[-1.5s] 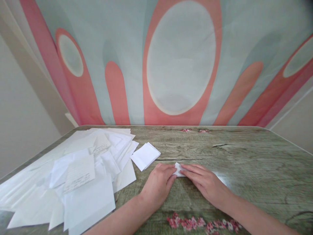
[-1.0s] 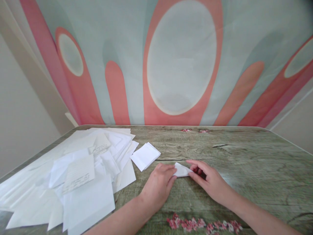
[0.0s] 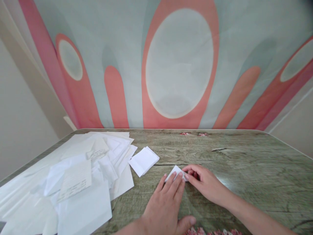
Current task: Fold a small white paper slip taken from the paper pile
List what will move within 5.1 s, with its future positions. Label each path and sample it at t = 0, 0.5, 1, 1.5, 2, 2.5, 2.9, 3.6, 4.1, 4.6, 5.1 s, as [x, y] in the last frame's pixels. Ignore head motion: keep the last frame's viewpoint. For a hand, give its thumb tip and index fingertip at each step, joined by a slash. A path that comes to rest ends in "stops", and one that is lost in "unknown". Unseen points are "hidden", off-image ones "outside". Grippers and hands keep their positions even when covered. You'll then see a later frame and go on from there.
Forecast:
small white folded paper slip: [177, 173] [180, 180] stops
left hand: [197, 222]/[187, 182] [179, 200]/[189, 188] [174, 187]/[182, 184] [173, 188]/[182, 183] [174, 188]/[182, 183] [173, 188]/[181, 182] [173, 189]/[180, 182] [173, 190]/[179, 182] [180, 194]/[182, 183] [184, 199]/[182, 182] [183, 201]/[181, 182]
right hand: [186, 175]/[182, 173] [187, 181]/[182, 177] [187, 178]/[184, 177] [188, 177]/[182, 175] [187, 176]/[184, 180] [187, 177]/[184, 181] [187, 176]/[184, 180] [187, 177]/[182, 179] [192, 190]/[180, 186] [192, 195]/[180, 186] [193, 194]/[184, 190]

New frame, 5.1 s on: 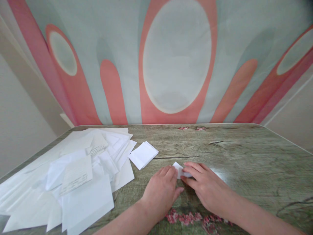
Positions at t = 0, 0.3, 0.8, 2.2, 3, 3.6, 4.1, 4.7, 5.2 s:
left hand: [181, 190]/[179, 174] [181, 190]/[179, 174] [181, 189]/[179, 173] [169, 192]/[167, 181] [169, 187]/[167, 180] stops
right hand: [190, 184]/[182, 180] [195, 183]/[192, 181] [188, 181]/[180, 177] [187, 183]/[183, 178] [190, 178]/[192, 184] [185, 176]/[185, 168] [188, 173]/[188, 165] [189, 168]/[187, 167] [184, 178]/[186, 171]

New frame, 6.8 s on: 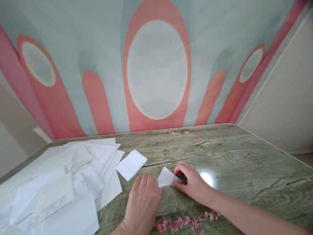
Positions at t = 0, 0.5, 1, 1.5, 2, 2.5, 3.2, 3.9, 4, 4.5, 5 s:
left hand: [157, 188]/[155, 187] [159, 187]/[165, 182] [157, 186]/[161, 188] [162, 188]/[167, 184] [154, 191]/[164, 188] [160, 189]/[167, 187] [160, 182]/[161, 190] [182, 213]/[173, 183] [182, 212]/[171, 181] [181, 215]/[171, 180] [169, 200]/[171, 181]
right hand: [173, 183]/[176, 178] [174, 182]/[175, 182] [173, 184]/[170, 180] [175, 177]/[167, 174] [180, 176]/[168, 174] [176, 181]/[169, 183] [171, 176]/[173, 181] [171, 171]/[172, 176] stops

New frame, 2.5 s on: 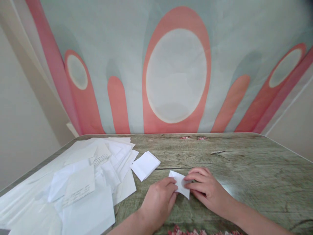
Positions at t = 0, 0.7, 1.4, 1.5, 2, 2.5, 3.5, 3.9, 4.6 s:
left hand: [174, 194]/[181, 193] [175, 187]/[175, 195] [198, 224]/[187, 189] [197, 223]/[186, 187] [197, 226]/[185, 186] [183, 206]/[185, 187] [175, 188]/[182, 186] stops
right hand: [191, 188]/[183, 189] [187, 182]/[188, 187] [185, 177]/[187, 182] [186, 177]/[187, 182] [185, 176]/[185, 180] [186, 179]/[185, 181] [185, 178]/[183, 181] [186, 185]/[183, 183] [184, 183]/[179, 180]

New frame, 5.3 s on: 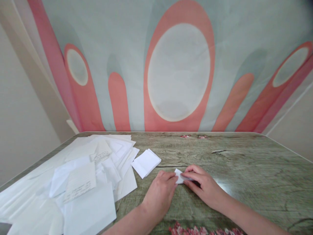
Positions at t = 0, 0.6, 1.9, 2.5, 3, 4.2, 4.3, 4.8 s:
left hand: [174, 185]/[181, 181] [178, 187]/[181, 180] [178, 187]/[181, 178] [184, 197]/[185, 183] [185, 196]/[183, 187] [174, 198]/[171, 191] [175, 198]/[171, 191] [175, 191]/[171, 190]
right hand: [186, 181]/[181, 180] [189, 183]/[180, 178] [190, 187]/[178, 180] [192, 188]/[180, 182] [189, 192]/[180, 183] [200, 182]/[194, 182] stops

